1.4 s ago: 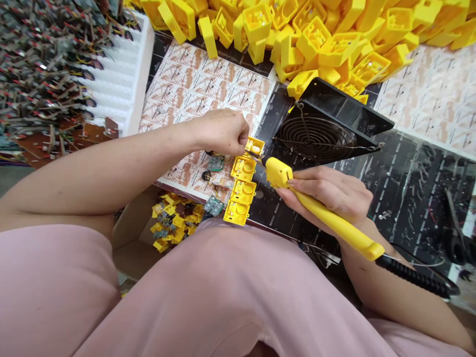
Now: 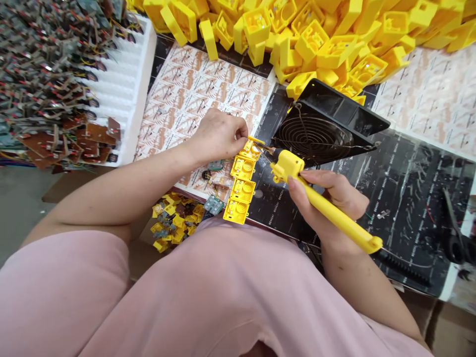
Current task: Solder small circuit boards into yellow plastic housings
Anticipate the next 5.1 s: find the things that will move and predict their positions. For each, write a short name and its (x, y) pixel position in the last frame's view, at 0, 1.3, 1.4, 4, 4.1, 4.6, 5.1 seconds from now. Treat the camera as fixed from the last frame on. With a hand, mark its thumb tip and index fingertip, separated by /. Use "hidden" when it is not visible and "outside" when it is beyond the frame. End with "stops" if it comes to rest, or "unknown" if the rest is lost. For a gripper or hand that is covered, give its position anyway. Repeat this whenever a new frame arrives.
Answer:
yellow soldering gun: (316, 200) (381, 232) (403, 246) hidden hidden hidden (461, 235)
yellow plastic housing: hidden hidden hidden (229, 146) (229, 146) (229, 146) (241, 146)
left hand: (242, 137)/(244, 138) (255, 150)/(250, 141) (264, 183)/(261, 165) unknown
right hand: (286, 180)/(300, 178) (335, 196)/(378, 183) (364, 204)/(412, 198) unknown

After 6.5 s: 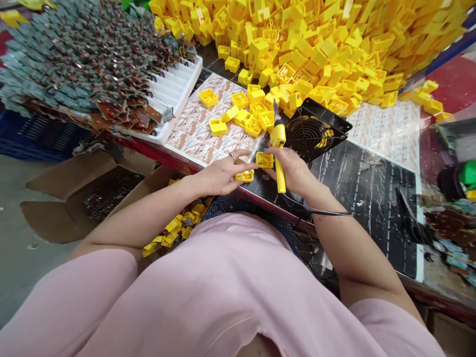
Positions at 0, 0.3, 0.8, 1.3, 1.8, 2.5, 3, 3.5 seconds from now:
yellow soldering gun: (279, 159) (284, 155) (278, 157) (291, 163) (292, 165) (292, 170) (295, 173) (276, 178)
yellow plastic housing: (245, 175) (254, 176) stops
yellow plastic housing: hidden hidden (260, 127) (259, 145) stops
left hand: (241, 180)/(255, 171) (251, 153)/(252, 147) (257, 142)/(252, 142) (257, 131)/(260, 121) (258, 126)/(265, 129) (251, 116)/(245, 97) (179, 104)/(160, 112) (200, 94)/(196, 106)
right hand: (265, 168)/(265, 154) (268, 164)/(267, 153) (261, 168)/(263, 155) (264, 175)/(271, 158) (268, 175)/(274, 157) (267, 183)/(274, 158) (273, 177)/(276, 156) (258, 189)/(261, 175)

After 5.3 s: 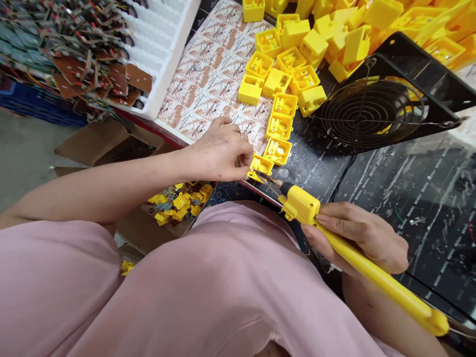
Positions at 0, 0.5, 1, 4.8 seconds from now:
yellow soldering gun: hidden (348, 256) (365, 245) (367, 211)
left hand: (245, 165)/(240, 169) (247, 167)/(241, 167) (245, 166)/(239, 166) outside/(135, 25)

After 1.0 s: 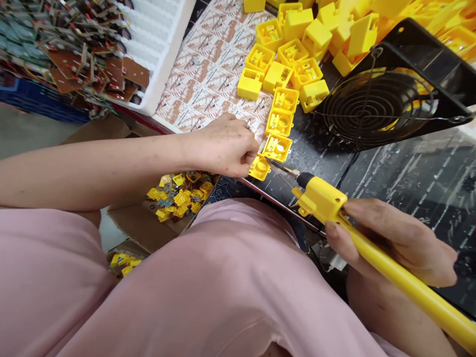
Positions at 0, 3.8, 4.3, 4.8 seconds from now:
yellow soldering gun: (364, 246) (368, 211) (322, 179) (298, 162)
left hand: (244, 164)/(238, 163) outside/(130, 16) unknown
right hand: (321, 218)/(333, 205) (316, 199)/(383, 173) (302, 181)/(292, 167) (285, 164)/(273, 153)

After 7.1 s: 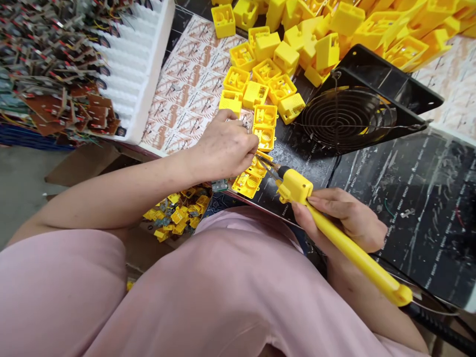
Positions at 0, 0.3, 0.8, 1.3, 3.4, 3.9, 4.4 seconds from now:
yellow soldering gun: (331, 231) (362, 236) (357, 232) (351, 241) hidden hidden (277, 143)
left hand: (251, 151)/(248, 156) (251, 150)/(247, 156) (246, 148)/(245, 155) (244, 158)/(242, 164) (246, 158)/(248, 160) (106, 96)/(110, 113) (162, 44)/(169, 42)
right hand: (291, 202)/(295, 201) (306, 203)/(321, 207) (313, 204)/(346, 182) (302, 210)/(314, 201) unknown

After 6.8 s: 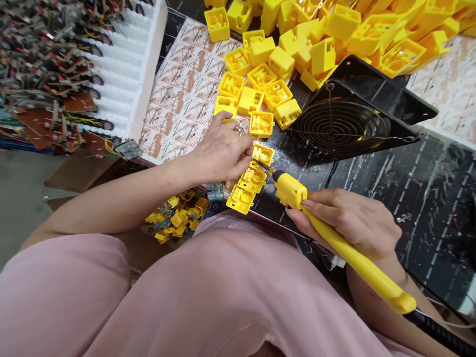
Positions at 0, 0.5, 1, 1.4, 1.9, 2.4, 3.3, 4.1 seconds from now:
yellow soldering gun: (327, 233) (335, 236) (373, 226) (336, 220) (356, 227) (367, 235) (317, 169) (281, 147)
yellow plastic housing: (261, 123) (261, 123) (261, 123) (261, 123) (261, 123) (261, 123) (261, 123) (262, 153)
yellow plastic housing: (251, 101) (251, 101) (251, 101) (251, 101) (251, 101) (251, 101) (251, 101) (243, 180)
left hand: (248, 154)/(245, 158) (248, 153)/(246, 158) (248, 145)/(249, 147) (252, 146)/(251, 149) (253, 144)/(249, 150) (250, 146)/(251, 147) (187, 162)/(194, 161) (244, 193)/(248, 171)
right hand: (294, 210)/(305, 213) (302, 211)/(309, 215) (325, 202)/(367, 180) (296, 195)/(314, 202) (308, 197)/(325, 199) (327, 221)/(360, 179) (283, 168)/(281, 142) (261, 164)/(259, 149)

